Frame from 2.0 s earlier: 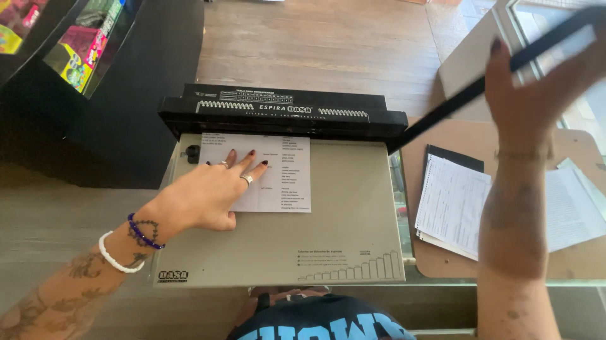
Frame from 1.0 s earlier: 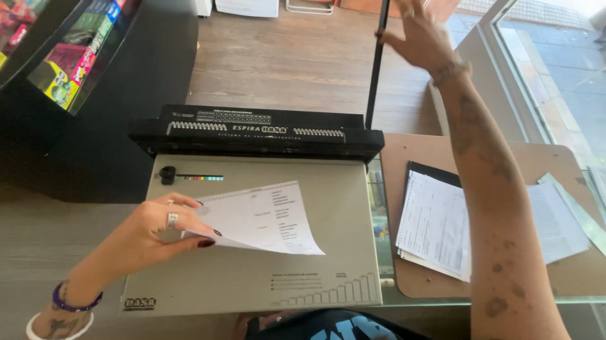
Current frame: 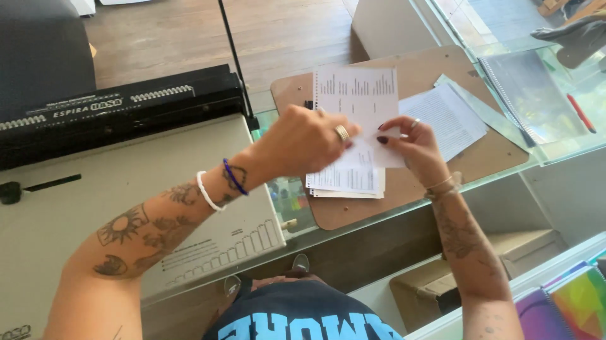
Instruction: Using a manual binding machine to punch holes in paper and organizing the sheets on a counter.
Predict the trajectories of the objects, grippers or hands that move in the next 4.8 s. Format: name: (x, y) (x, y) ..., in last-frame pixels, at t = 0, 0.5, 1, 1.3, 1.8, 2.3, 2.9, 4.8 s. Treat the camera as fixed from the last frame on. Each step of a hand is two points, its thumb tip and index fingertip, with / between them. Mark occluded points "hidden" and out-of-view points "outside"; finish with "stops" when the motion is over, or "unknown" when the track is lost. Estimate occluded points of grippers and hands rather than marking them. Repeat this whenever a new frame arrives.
sheet printed with columns of lists: (357, 117) (343, 153) (340, 153) (341, 151) (336, 152) stops
sheet with dense fine text: (443, 123) (443, 123) (443, 123) (448, 124) (357, 179) (112, 198) (59, 188) (60, 184)
left hand: (350, 147)/(347, 135) (314, 172)/(324, 155) (313, 168)/(321, 155) (323, 162)/(335, 144) (336, 193)/(339, 187) (102, 220)/(121, 213) (67, 216)/(78, 192) (156, 213)/(126, 167)
right hand: (381, 138)/(380, 128) (363, 169)/(363, 152) (416, 165)/(437, 142) (438, 158)/(441, 154) (370, 206)/(371, 197) (207, 209)/(206, 209) (132, 199)/(133, 198) unknown

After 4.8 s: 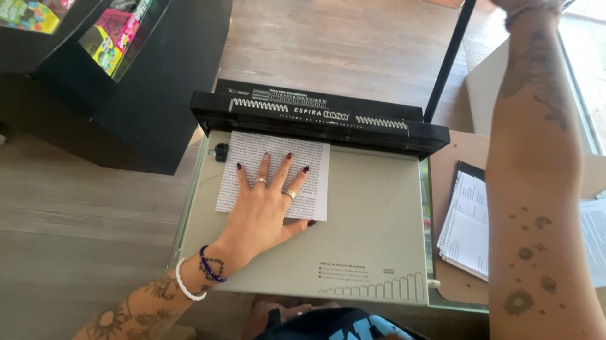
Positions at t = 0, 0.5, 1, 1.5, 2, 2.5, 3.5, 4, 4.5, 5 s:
black binding machine lever: hidden (529, 227) (467, 289) (504, 63) (443, 43) (443, 89) stops
sheet with dense fine text: (275, 176) (274, 173) (271, 180) (273, 171) (274, 187) (352, 206) (502, 224) (491, 235) stops
sheet with bold text lines: (595, 241) (595, 241) (595, 241) (595, 241) (595, 241) (595, 241) (595, 241) (595, 241) (584, 250) (520, 275)
left hand: (309, 221)/(303, 170) (305, 219)/(303, 168) (303, 223)/(301, 172) (256, 203)/(270, 166) (221, 214)/(238, 181) (333, 226)/(330, 221) unknown

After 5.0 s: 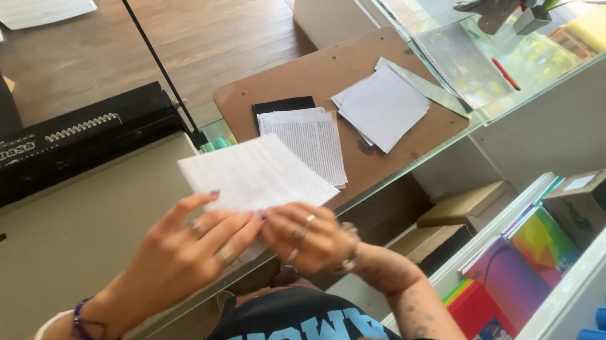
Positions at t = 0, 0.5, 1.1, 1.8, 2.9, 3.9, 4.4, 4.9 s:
black binding machine lever: (154, 57) (154, 57) (154, 57) (154, 57) outside (243, 141) (289, 208) (258, 37)
sheet with bold text lines: (256, 184) (120, 231) (61, 218) (28, 240) (36, 246) (41, 237) (37, 236) (37, 241)
left hand: (240, 229)/(256, 218) (61, 269)/(65, 268) (63, 271)/(85, 225) (35, 275)/(50, 242) (112, 265)/(65, 218) (115, 258)/(68, 209) (112, 262)/(63, 210) (113, 265)/(62, 215)
right hand: (258, 230)/(260, 230) (182, 232)/(170, 227) (130, 223)/(114, 217) (101, 219)/(87, 221) outside unknown

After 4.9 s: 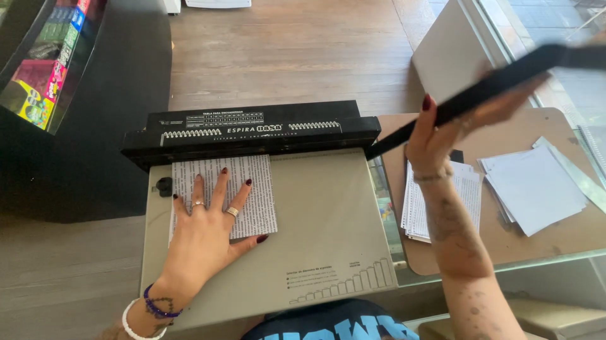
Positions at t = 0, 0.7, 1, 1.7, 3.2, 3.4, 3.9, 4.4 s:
black binding machine lever: (469, 99) (363, 47) (362, 47) (378, 89) stops
sheet with bold text lines: (223, 197) (220, 202) (220, 202) (411, 229) (439, 207) stops
left hand: (259, 239)/(246, 184) (213, 244)/(214, 190) (162, 237)/(192, 211) (444, 285)/(431, 285) (405, 281)/(429, 256) (396, 318)/(429, 299) (366, 339)/(397, 317) outside/(372, 321)
right hand: (428, 100)/(469, 86) (358, 52)/(361, 66) (354, 55)/(362, 78) (512, 288)/(438, 245) (511, 238)/(534, 218) (511, 232)/(535, 217) (525, 226)/(524, 217) (527, 223)/(527, 219)

